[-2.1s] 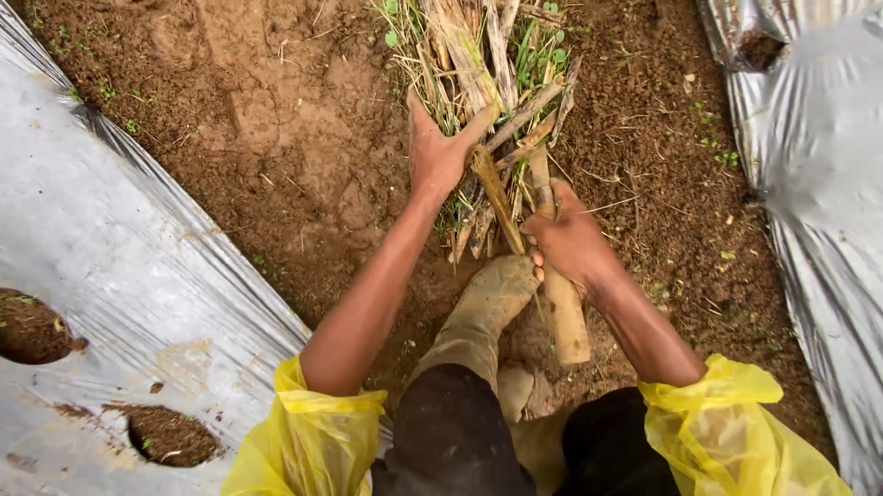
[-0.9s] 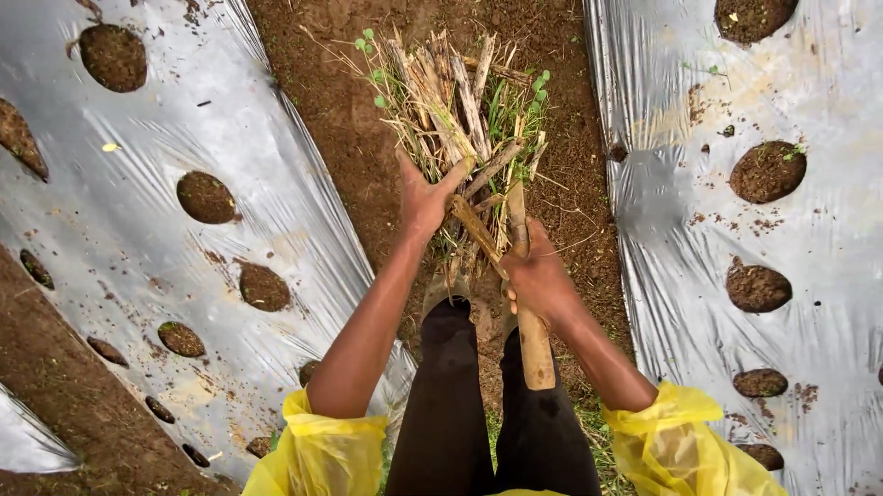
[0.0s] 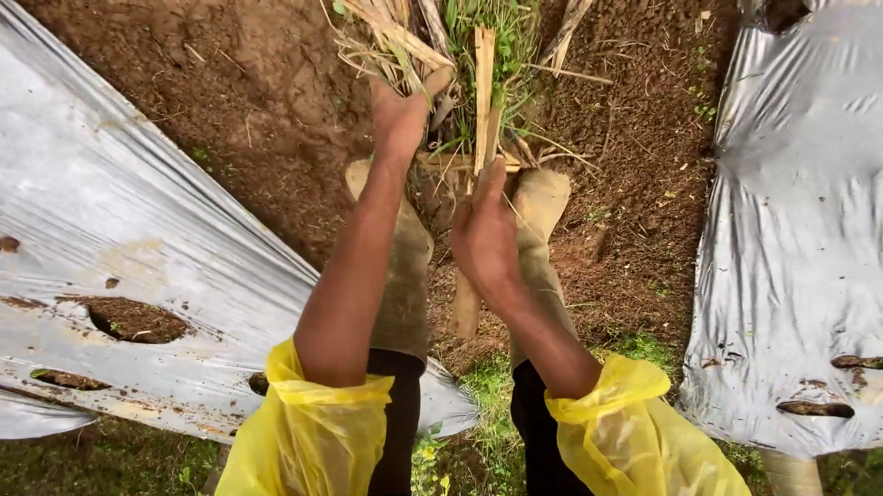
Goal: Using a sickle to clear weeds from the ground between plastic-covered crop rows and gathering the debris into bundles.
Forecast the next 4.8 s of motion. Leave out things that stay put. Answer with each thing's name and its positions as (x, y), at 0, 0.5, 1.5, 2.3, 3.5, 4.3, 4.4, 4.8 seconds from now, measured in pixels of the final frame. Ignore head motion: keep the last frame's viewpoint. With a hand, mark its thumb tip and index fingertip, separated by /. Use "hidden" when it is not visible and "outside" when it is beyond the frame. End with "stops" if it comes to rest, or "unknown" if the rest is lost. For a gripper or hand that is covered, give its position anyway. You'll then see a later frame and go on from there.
sickle with wooden handle: (486, 172) (504, 184) (552, 179) (516, 179) hidden hidden hidden hidden
bundle of dry stalks and weeds: (444, 62) (424, 39) (431, 39) (451, 42) hidden hidden hidden hidden
left hand: (449, 72)/(370, 76) (419, 79)/(353, 82) (427, 71)/(355, 68) (474, 87)/(399, 82) unknown
right hand: (466, 206)/(504, 159) (487, 223)/(517, 176) (527, 205)/(559, 170) (495, 218)/(519, 172) unknown

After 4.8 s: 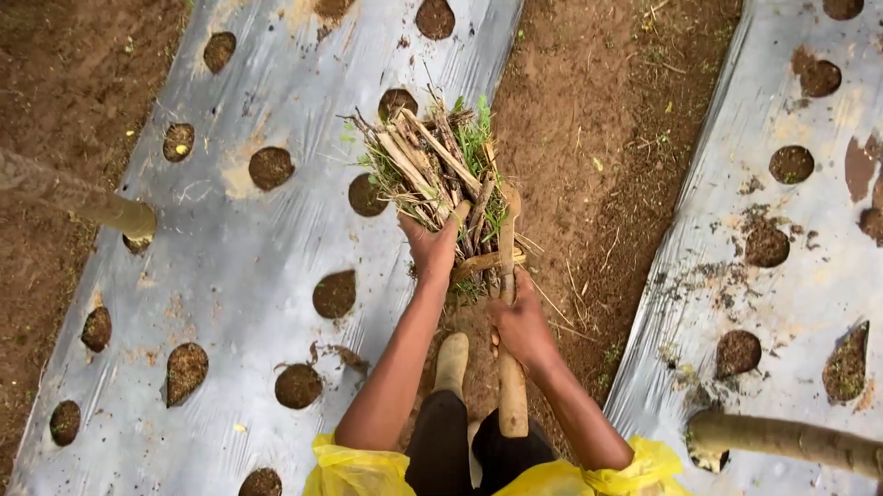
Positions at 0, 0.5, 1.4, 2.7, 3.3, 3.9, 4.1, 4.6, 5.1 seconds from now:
sickle with wooden handle: (508, 287) (590, 20) outside outside outside outside outside outside outside
bundle of dry stalks and weeds: (439, 182) outside outside outside outside outside outside outside outside
left hand: (465, 199)/(400, 213) outside outside outside outside outside outside outside outside
right hand: (493, 303)/(518, 272) (576, 34)/(596, 13) outside outside outside outside outside outside outside

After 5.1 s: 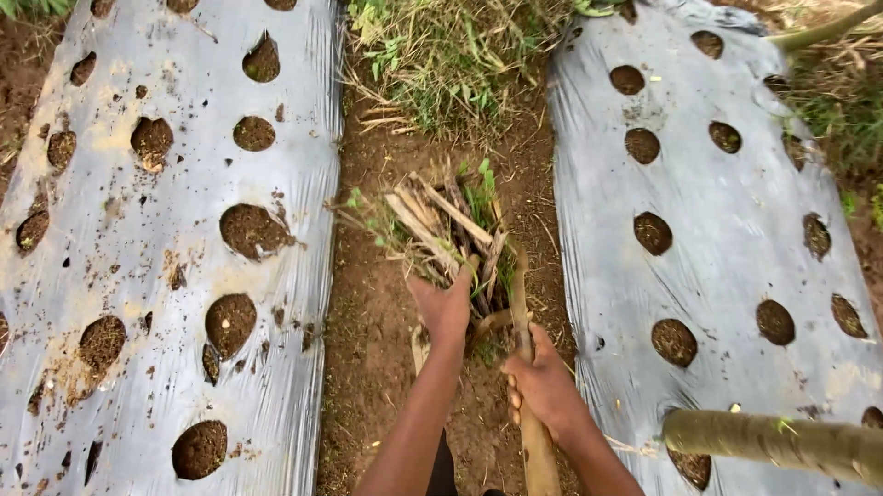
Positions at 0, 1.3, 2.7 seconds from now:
sickle with wooden handle: (523, 344) outside (459, 57)
bundle of dry stalks and weeds: (444, 237) outside outside
left hand: (474, 262)/(401, 280) outside (319, 130)/(323, 128)
right hand: (503, 365)/(518, 328) outside (471, 75)/(456, 69)

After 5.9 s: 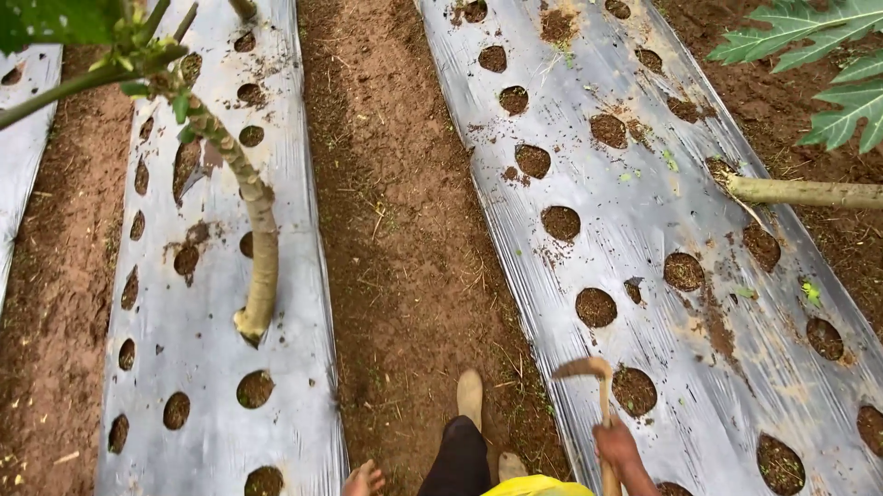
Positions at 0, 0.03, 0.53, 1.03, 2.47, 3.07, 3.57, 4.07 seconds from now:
sickle with wooden handle: (604, 411) (596, 391) (568, 285) hidden outside outside outside outside
left hand: (370, 456)/(371, 465) (365, 452)/(365, 463) (340, 247)/(339, 255) (388, 110)/(390, 120) outside outside outside outside
right hand: (598, 430)/(596, 429) (589, 407)/(585, 408) (557, 294)/(564, 300) (479, 265)/(479, 278) outside outside outside outside

